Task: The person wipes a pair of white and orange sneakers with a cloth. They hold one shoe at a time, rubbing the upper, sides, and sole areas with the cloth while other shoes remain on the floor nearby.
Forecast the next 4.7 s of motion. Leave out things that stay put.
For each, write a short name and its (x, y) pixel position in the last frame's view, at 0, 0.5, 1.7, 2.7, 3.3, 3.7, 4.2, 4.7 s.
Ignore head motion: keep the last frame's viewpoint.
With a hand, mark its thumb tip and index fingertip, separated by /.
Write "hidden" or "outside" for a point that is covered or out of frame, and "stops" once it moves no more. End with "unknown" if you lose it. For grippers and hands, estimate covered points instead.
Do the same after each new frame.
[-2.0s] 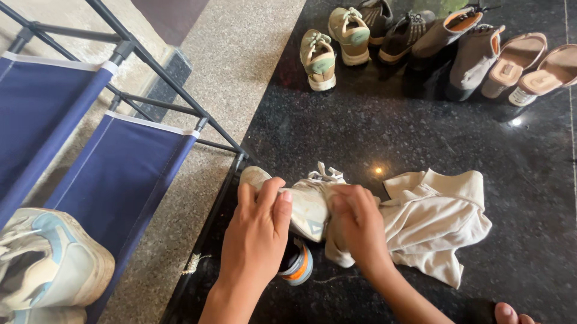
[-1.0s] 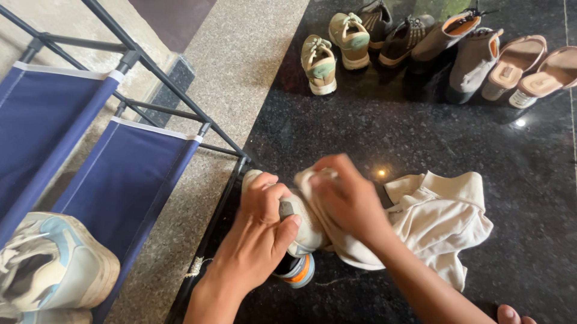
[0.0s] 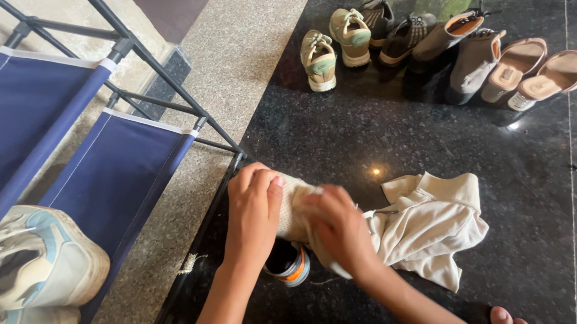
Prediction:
white and orange sneaker: (294, 212) (313, 215) (316, 221) (323, 213) (321, 221) (308, 231) (299, 234) (304, 231)
beige cloth: (417, 223) (428, 226) (419, 225) (443, 207) (420, 185) (421, 214) (415, 215) (422, 217)
left hand: (279, 180)/(277, 179) (305, 180)/(299, 182) (309, 167)/(313, 167) (303, 178)/(286, 142) (288, 190)/(240, 138) (276, 171)/(235, 130) (260, 182)/(242, 149) (272, 182)/(252, 148)
right hand: (310, 215)/(302, 203) (328, 188)/(325, 176) (319, 177)/(319, 164) (495, 141)/(503, 129) (451, 125)/(456, 102) (317, 216)/(318, 198) (316, 204)/(313, 192) (337, 211)/(334, 202)

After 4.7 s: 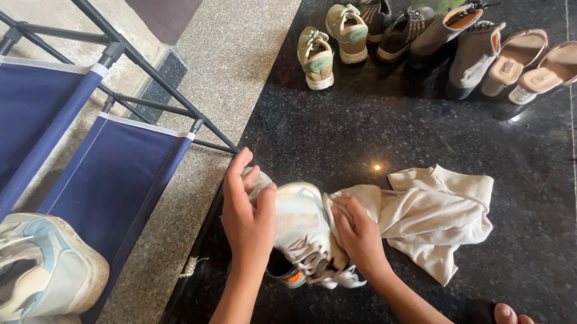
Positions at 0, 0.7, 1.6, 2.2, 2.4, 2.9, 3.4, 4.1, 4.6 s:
white and orange sneaker: (303, 234) (303, 233) (332, 176) (352, 139) (358, 145) (367, 159) (358, 160) stops
beige cloth: (422, 216) (429, 214) (528, 153) (514, 126) (509, 138) (491, 126) (474, 136) (466, 134) (462, 132)
left hand: (269, 185)/(247, 151) (277, 185)/(251, 157) (318, 110)/(309, 97) (380, 162)/(334, 146) (381, 180)/(351, 151) (374, 197)/(357, 161) (356, 194)/(339, 160) (350, 194)/(335, 161) (352, 195)/(334, 160)
right hand: (336, 211)/(333, 202) (327, 210)/(330, 200) (521, 214)/(508, 201) (482, 165)/(469, 156) (450, 150)/(441, 147) (389, 135)/(386, 128) (368, 150)/(361, 136) (363, 129)/(358, 113) (358, 137)/(354, 125)

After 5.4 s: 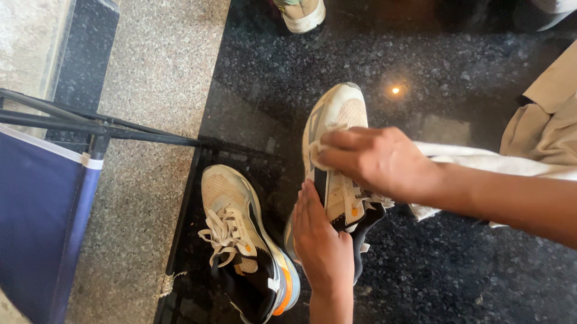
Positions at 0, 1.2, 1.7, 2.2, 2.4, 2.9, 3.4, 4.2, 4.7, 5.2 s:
white and orange sneaker: (339, 180) (334, 184) (337, 180) (330, 184) (333, 180) (332, 192) (337, 197) (335, 181) (331, 186) (328, 191)
beige cloth: (518, 157) (529, 159) (486, 183) (489, 161) (473, 179) (492, 148) (496, 147) (525, 135) (554, 138) (557, 137)
left hand: (327, 223)/(305, 180) (325, 222)/(304, 184) (330, 211)/(301, 184) (323, 210)/(299, 185) (323, 212)/(300, 186) (323, 218)/(300, 189) (326, 220)/(304, 189) (324, 212)/(300, 186) (330, 214)/(297, 186) (322, 222)/(297, 185)
right hand: (341, 152)/(315, 147) (343, 163)/(311, 154) (331, 120)/(324, 103) (323, 162)/(316, 148) (325, 107)/(317, 95) (323, 160)/(304, 153) (327, 181)/(307, 176) (327, 128)/(313, 116) (329, 154)/(305, 146) (334, 158)/(299, 148)

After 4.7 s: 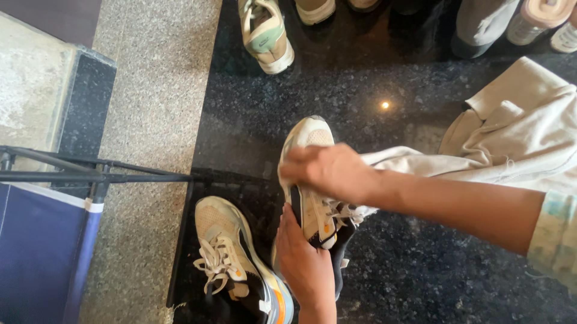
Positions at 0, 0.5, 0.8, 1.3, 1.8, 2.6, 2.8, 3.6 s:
white and orange sneaker: (316, 205) (314, 210) (318, 199) (298, 200) (320, 203) (317, 214) (314, 213) (308, 212)
beige cloth: (496, 148) (498, 147) (490, 141) (520, 149) (524, 146) (503, 154) (495, 154) (491, 158)
left hand: (317, 232)/(284, 207) (310, 240)/(284, 207) (312, 239)/(286, 206) (286, 222)/(273, 209) (342, 226)/(320, 196) (304, 186)/(266, 195) (291, 189)/(269, 191) (286, 190)/(275, 188)
right hand: (311, 176)/(288, 170) (316, 179)/(283, 172) (318, 120)/(310, 110) (348, 201)/(348, 193) (351, 119)/(347, 107) (302, 177)/(287, 152) (332, 211)/(318, 192) (328, 221)/(321, 206)

